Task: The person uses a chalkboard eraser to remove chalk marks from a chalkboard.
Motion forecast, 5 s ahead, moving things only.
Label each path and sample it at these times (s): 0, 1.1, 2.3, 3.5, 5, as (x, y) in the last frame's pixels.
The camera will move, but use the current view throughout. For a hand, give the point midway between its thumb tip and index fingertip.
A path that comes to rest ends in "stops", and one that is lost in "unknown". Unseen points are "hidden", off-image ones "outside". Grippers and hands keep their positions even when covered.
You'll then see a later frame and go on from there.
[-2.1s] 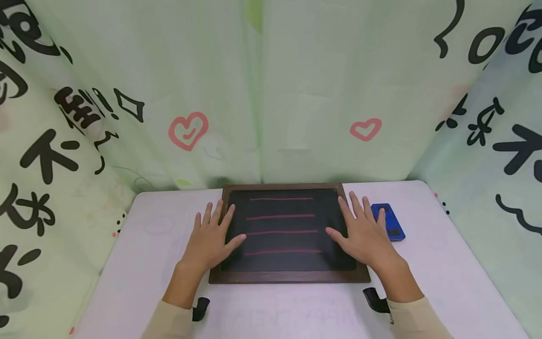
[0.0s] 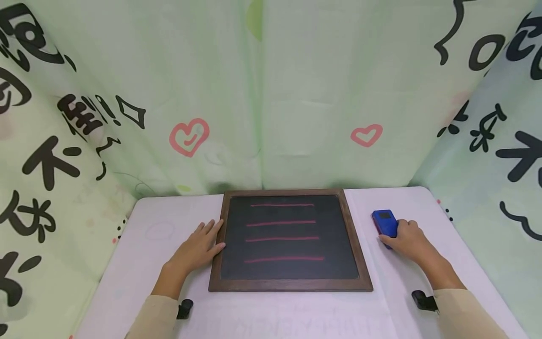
blue chalkboard eraser: (387, 226) (361, 203) (330, 201) (290, 202) (241, 204)
right hand: (396, 230) (370, 207) (340, 199) (300, 200) (253, 203)

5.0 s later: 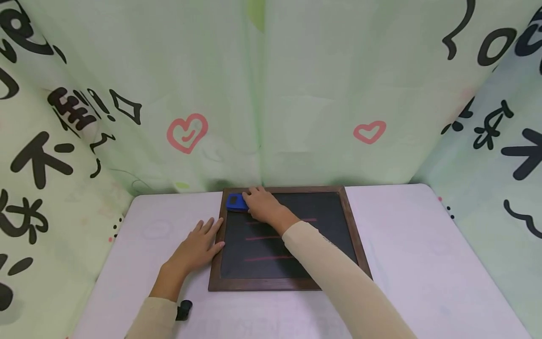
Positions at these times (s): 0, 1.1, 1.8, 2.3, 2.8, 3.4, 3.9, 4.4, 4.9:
blue chalkboard eraser: (240, 202) (272, 201) (317, 200) (321, 200) (319, 201) (295, 200) (265, 200) (241, 201) (241, 204)
right hand: (253, 201) (283, 199) (328, 198) (332, 197) (330, 197) (305, 198) (275, 199) (253, 200) (254, 203)

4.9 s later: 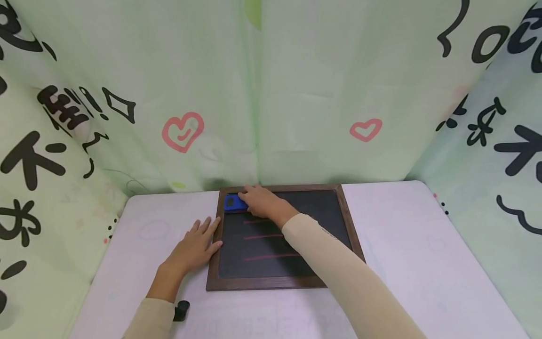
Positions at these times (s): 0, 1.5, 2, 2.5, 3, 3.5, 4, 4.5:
blue chalkboard eraser: (238, 203) (302, 198) (318, 196) (318, 199) (320, 212) (321, 219) (306, 217) (281, 218)
right hand: (251, 202) (313, 195) (328, 193) (328, 197) (331, 210) (332, 217) (316, 215) (292, 215)

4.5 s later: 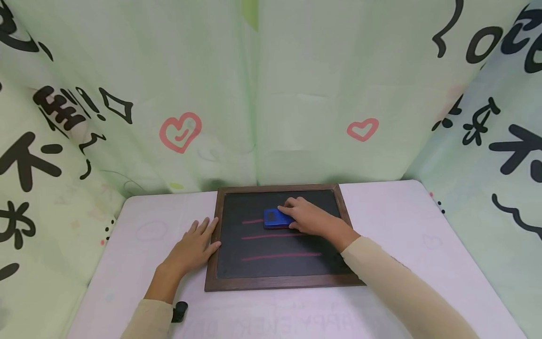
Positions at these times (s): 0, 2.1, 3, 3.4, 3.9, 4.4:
blue chalkboard eraser: (279, 218) (285, 218) (320, 215) (311, 215) (276, 215) (247, 214)
right hand: (290, 215) (297, 214) (330, 213) (320, 213) (287, 214) (258, 212)

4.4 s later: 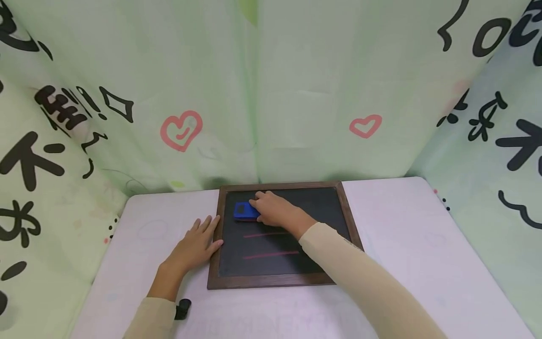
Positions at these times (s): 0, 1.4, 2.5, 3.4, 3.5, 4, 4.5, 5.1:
blue chalkboard eraser: (249, 212) (246, 221) (311, 214) (322, 215) (323, 218) (327, 232) (322, 232) (296, 232)
right hand: (260, 210) (259, 218) (321, 213) (334, 214) (334, 216) (337, 230) (332, 230) (306, 229)

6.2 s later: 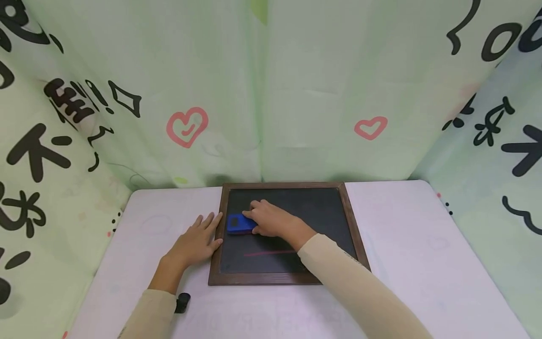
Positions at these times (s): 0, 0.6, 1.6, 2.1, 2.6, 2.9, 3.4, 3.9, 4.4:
blue chalkboard eraser: (242, 224) (240, 224) (273, 232) (314, 231) (328, 230) (328, 229) (309, 231) (274, 232) (246, 229)
right hand: (255, 221) (252, 221) (284, 230) (325, 229) (339, 227) (338, 228) (319, 229) (285, 231) (259, 228)

